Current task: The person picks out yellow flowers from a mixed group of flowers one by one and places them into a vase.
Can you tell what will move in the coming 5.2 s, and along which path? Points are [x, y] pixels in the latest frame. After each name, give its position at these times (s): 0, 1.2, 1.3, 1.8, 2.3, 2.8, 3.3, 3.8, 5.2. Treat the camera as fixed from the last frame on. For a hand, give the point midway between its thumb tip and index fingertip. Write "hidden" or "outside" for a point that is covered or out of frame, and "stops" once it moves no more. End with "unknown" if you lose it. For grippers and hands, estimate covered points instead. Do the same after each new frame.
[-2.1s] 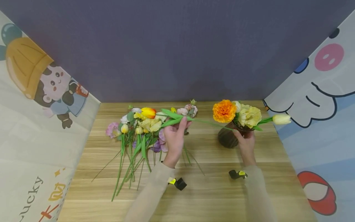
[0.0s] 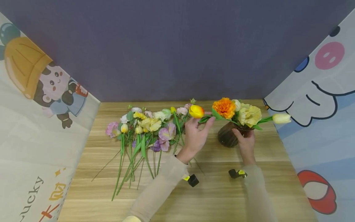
orange-yellow tulip: [200, 113] [251, 124] stops
bright yellow tulip: [176, 118] [176, 118] [176, 118] [176, 118] [176, 118] [176, 118] [176, 118] [178, 119] [174, 103]
left hand: [216, 116] [214, 125] [211, 127] [198, 131] [188, 132] [186, 134] [183, 133] [183, 133] [193, 124]

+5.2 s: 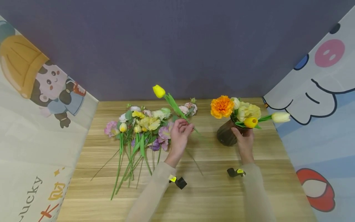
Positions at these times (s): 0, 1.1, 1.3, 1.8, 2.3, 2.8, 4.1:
bright yellow tulip: [171, 103] [183, 100] [187, 99] [198, 99] [211, 106] stops
left hand: [192, 123] [213, 113] [216, 113] [223, 114] [231, 119] [218, 122] [217, 110]

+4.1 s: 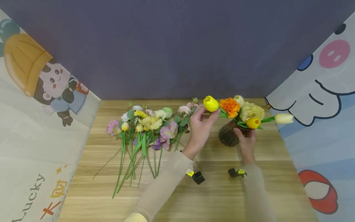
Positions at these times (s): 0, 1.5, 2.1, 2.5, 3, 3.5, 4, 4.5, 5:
bright yellow tulip: [214, 107] [234, 113] stops
left hand: [220, 110] [199, 140] [178, 142] [163, 138] [154, 137] [154, 135] [155, 135] [156, 132] [161, 128]

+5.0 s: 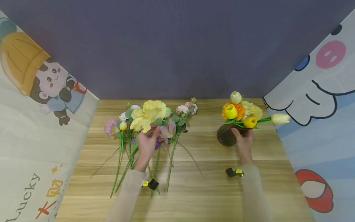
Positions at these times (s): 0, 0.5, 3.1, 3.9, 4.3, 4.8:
pale yellow iris: [149, 117] [146, 116] hidden [217, 111] stops
left hand: [159, 127] [165, 118] unknown

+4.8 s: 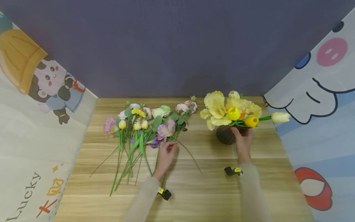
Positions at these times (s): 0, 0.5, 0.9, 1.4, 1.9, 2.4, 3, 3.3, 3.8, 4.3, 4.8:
cream rose: [158, 113] [158, 113] [158, 113] [158, 113] [159, 112] [166, 106] [133, 96] [125, 101] [135, 82] [157, 81] [163, 76]
pair of small yellow tulips: [141, 127] [141, 127] [141, 127] [141, 127] [140, 127] [139, 125] [147, 126] [152, 130] [147, 130] stops
left hand: [178, 145] [161, 145] [152, 142] [148, 138] [149, 136] [155, 129] [154, 116] [155, 113] [165, 93] [187, 88] [193, 86]

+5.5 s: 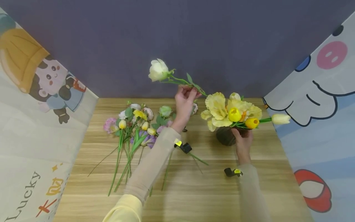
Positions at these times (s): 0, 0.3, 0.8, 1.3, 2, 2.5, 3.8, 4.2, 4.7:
cream rose: [167, 75] [179, 69] [201, 72] [210, 73] [219, 69] [220, 92] [219, 89] stops
left hand: [197, 88] [208, 87] [223, 94] [229, 97] [233, 95] [226, 111] [179, 140] [170, 143] [168, 145]

